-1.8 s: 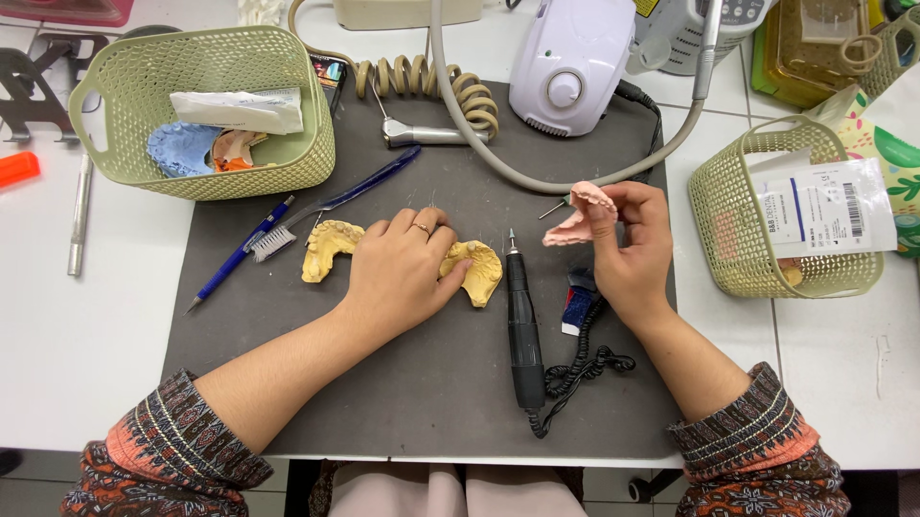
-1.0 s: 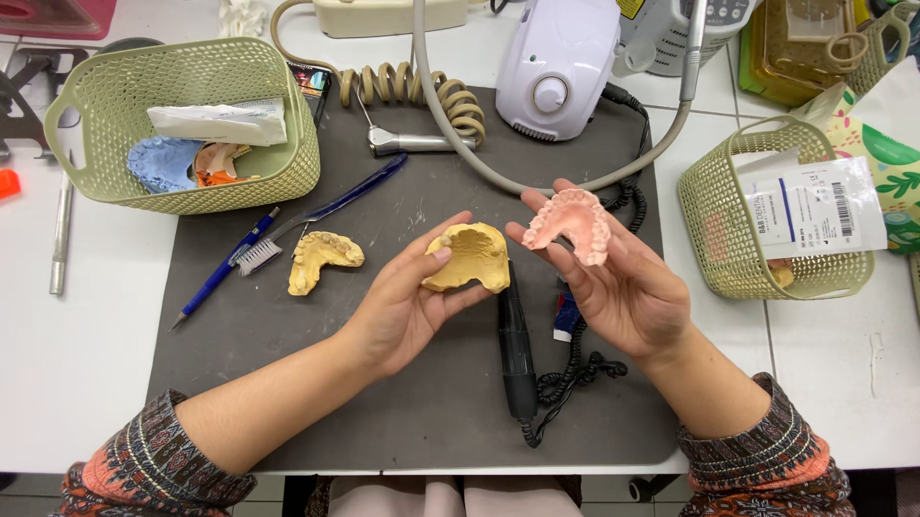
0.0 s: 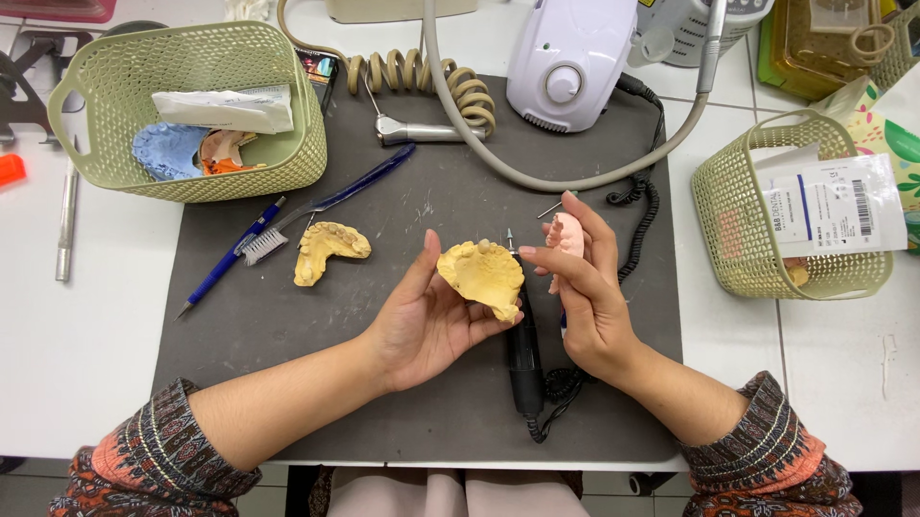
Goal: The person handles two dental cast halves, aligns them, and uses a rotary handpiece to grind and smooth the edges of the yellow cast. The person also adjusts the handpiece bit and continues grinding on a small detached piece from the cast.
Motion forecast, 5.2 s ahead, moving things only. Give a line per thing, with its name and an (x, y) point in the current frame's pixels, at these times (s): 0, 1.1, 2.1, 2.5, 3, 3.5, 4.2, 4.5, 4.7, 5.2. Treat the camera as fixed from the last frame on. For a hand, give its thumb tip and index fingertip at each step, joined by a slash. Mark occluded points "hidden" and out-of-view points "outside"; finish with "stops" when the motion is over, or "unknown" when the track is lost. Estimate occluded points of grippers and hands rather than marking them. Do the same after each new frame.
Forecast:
yellow full-palate dental cast: (482, 277) (491, 288) (506, 294) (507, 301) (504, 308) (504, 308) (505, 310) (504, 310) (506, 310) (515, 311)
pink dental cast: (566, 241) (560, 239) (582, 229) stops
left hand: (422, 229)/(503, 258) (436, 234)/(508, 272) (454, 256)/(515, 272) (489, 290)/(491, 254) (492, 290)/(488, 273) (491, 286)/(487, 271) (494, 293)/(489, 276) (494, 295)/(488, 283) (493, 295)/(492, 281) (490, 311)/(512, 249)
right hand: (565, 275)/(526, 258) (552, 274)/(521, 254) (500, 342)/(524, 254) (498, 335)/(525, 267) (489, 341)/(513, 275) (487, 345)/(514, 279) (489, 346)/(513, 280) (490, 347)/(513, 282) (492, 347)/(515, 284) (502, 351)/(548, 295)

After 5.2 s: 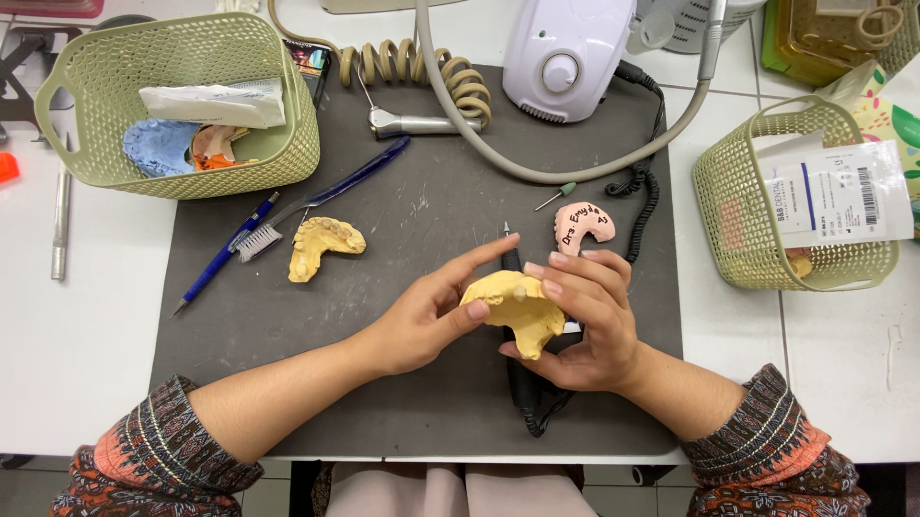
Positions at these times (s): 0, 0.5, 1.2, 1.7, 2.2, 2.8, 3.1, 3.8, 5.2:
yellow full-palate dental cast: (515, 307) (494, 310) (446, 254) (451, 246) (460, 248) (459, 245) (463, 244) (482, 257) (486, 259)
black rotary handpiece: (520, 362) (520, 362) (522, 336) (534, 326) (540, 318) (544, 305) (548, 301) stops
left hand: (489, 307)/(513, 243) (475, 274)/(536, 291) (437, 264)/(460, 217) (450, 242)/(457, 211) (446, 234)/(454, 204) (465, 259)/(462, 203) (473, 263)/(473, 203) (478, 273)/(491, 219) (480, 272)/(493, 220)
right hand: (502, 347)/(549, 291) (497, 355)/(515, 275) (509, 304)/(507, 255) (534, 307)/(514, 291) (539, 301)/(520, 283) (536, 284)/(520, 267) stops

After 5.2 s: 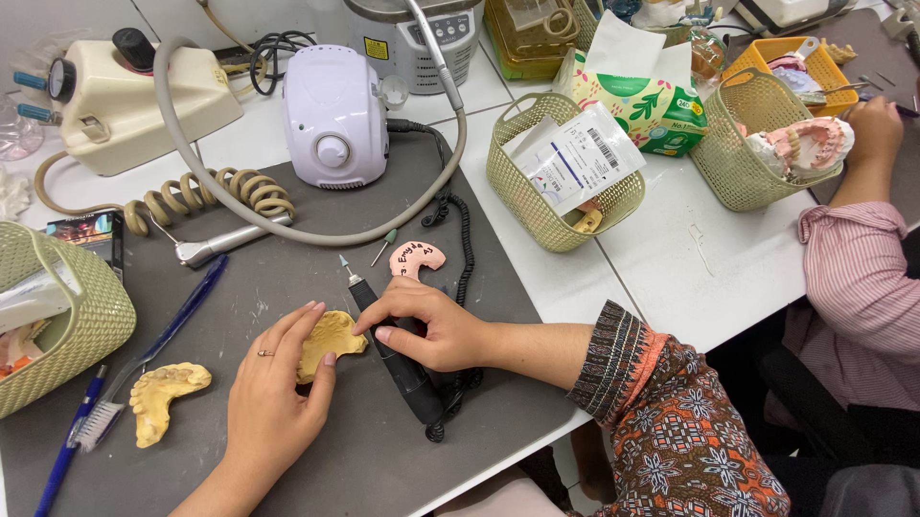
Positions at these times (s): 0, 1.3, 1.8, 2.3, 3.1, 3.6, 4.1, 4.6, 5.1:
yellow full-palate dental cast: (329, 343) (326, 343) (333, 341) (336, 341) (328, 344) (327, 343) (323, 358) (286, 378) (286, 376)
left hand: (330, 357)/(318, 307) (319, 347)/(307, 318) (320, 345)/(309, 313) (321, 344)/(311, 313) (322, 347)/(310, 316) (321, 348)/(308, 317) (318, 349)/(310, 334) (308, 359)/(297, 338) (302, 352)/(290, 351)

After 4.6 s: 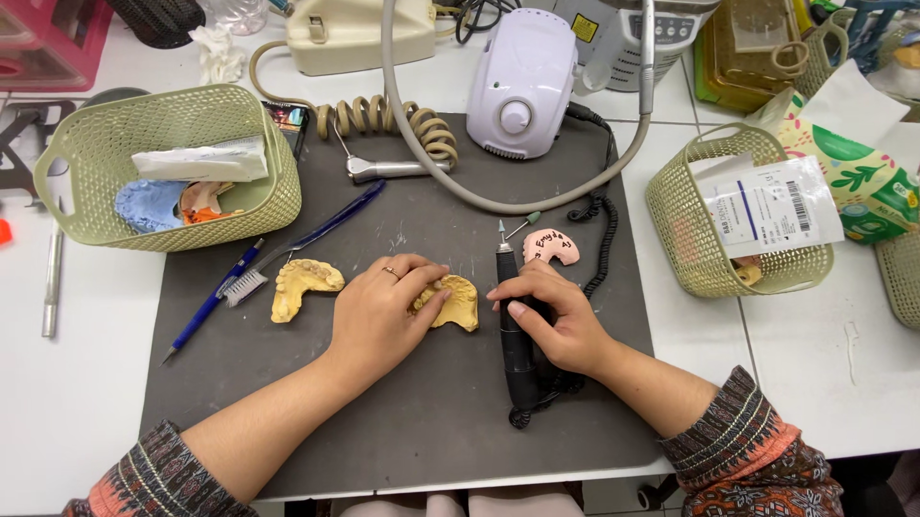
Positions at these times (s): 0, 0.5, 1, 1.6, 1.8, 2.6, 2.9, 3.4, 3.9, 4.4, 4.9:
yellow full-palate dental cast: (450, 302) (451, 299) (452, 310) (450, 312) (454, 320) (448, 332) stops
black rotary handpiece: (516, 330) (513, 332) (511, 344) (507, 346) (506, 345) (510, 349) (572, 340) (699, 302) (779, 371) (742, 392) (739, 391)
small ivory tooth piece: hidden hidden hidden hidden hidden hidden (435, 275) (468, 221) (493, 288) (506, 312) (512, 322)
left hand: (444, 293)/(442, 272) (441, 286)/(433, 281) (443, 292)/(437, 286) (446, 292)/(443, 281) (447, 289)/(438, 281) (434, 283)/(438, 263) (437, 288)/(434, 262) (461, 245)/(473, 206) (483, 312)/(499, 264) (499, 340)/(501, 285) (500, 344)/(499, 310)
right hand: (513, 310)/(497, 296) (509, 315)/(491, 301) (504, 326)/(486, 314) (501, 326)/(480, 314) (499, 328)/(480, 314) (509, 320)/(488, 318) (518, 312)/(553, 295) (628, 261)/(619, 208) (689, 334)/(682, 298) (659, 372)/(646, 331) (662, 376)/(638, 319)

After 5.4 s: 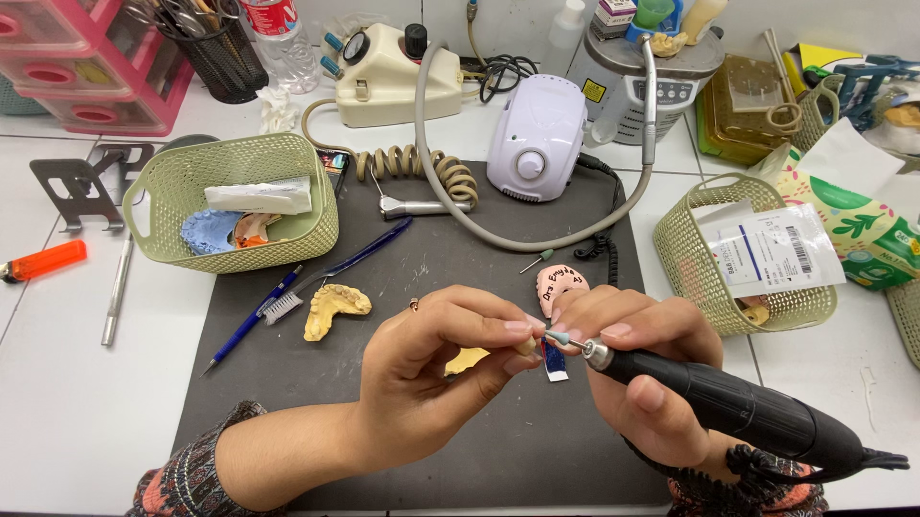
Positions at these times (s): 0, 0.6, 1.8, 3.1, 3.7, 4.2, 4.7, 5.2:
black rotary handpiece: (724, 404) (723, 408) (711, 410) (510, 405) (512, 405) (535, 398) (730, 449) (690, 473)
small ivory tooth piece: (526, 345) (520, 340) (515, 340) (369, 356) (378, 353) (416, 351) (492, 361) (506, 370)
left hand: (516, 364)/(515, 334) (513, 361)/(511, 331) (506, 361)/(510, 331) (369, 361)/(347, 333) (377, 368)/(358, 334) (419, 364)/(404, 329) (489, 379)/(479, 351) (501, 389)/(496, 352)
right hand: (646, 388)/(618, 347) (649, 386)/(625, 348) (624, 387)/(602, 345) (434, 407)/(430, 378) (434, 407)/(430, 378) (452, 386)/(448, 359) (679, 418)/(676, 354) (623, 437)/(625, 400)

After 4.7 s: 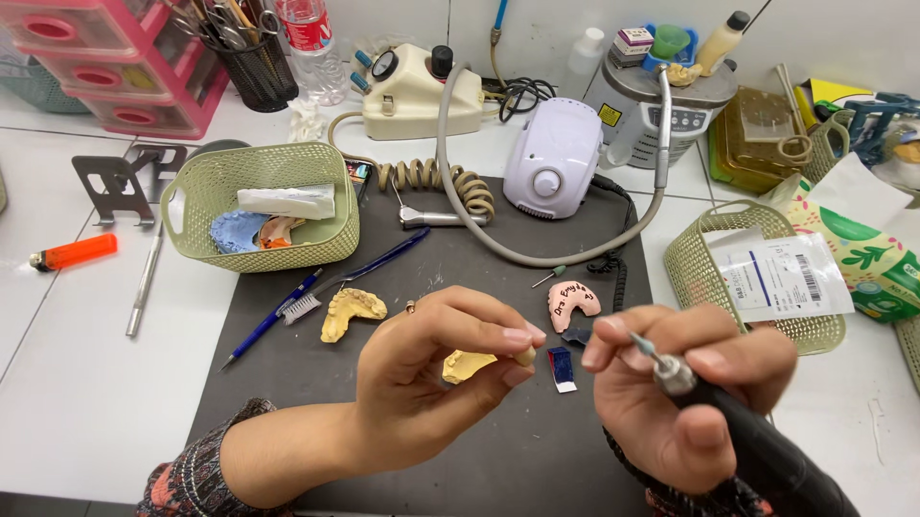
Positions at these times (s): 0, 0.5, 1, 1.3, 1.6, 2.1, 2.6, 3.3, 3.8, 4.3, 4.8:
black rotary handpiece: (755, 448) (714, 471) (726, 484) (722, 486) (715, 479) stops
small ivory tooth piece: (525, 355) (538, 364) (545, 378) (545, 375) (548, 378) (553, 381) stops
left hand: (520, 373)/(515, 343) (531, 383)/(530, 346) (539, 384)/(546, 358) (535, 383)/(547, 353) (539, 383)/(550, 354) (541, 383)/(552, 358) (544, 380)/(552, 354) (547, 385)/(551, 349) (545, 383)/(551, 351) (555, 391)/(545, 360) (550, 386)/(543, 359)
right hand: (704, 417)/(703, 356) (648, 435)/(651, 400) (653, 449)/(662, 419) (638, 445)/(646, 419) (631, 440)/(639, 416) (624, 446)/(642, 412) (624, 437)/(642, 408) (628, 436)/(644, 403) (633, 442)/(648, 405) (628, 439)/(644, 405) (626, 443)/(642, 410)

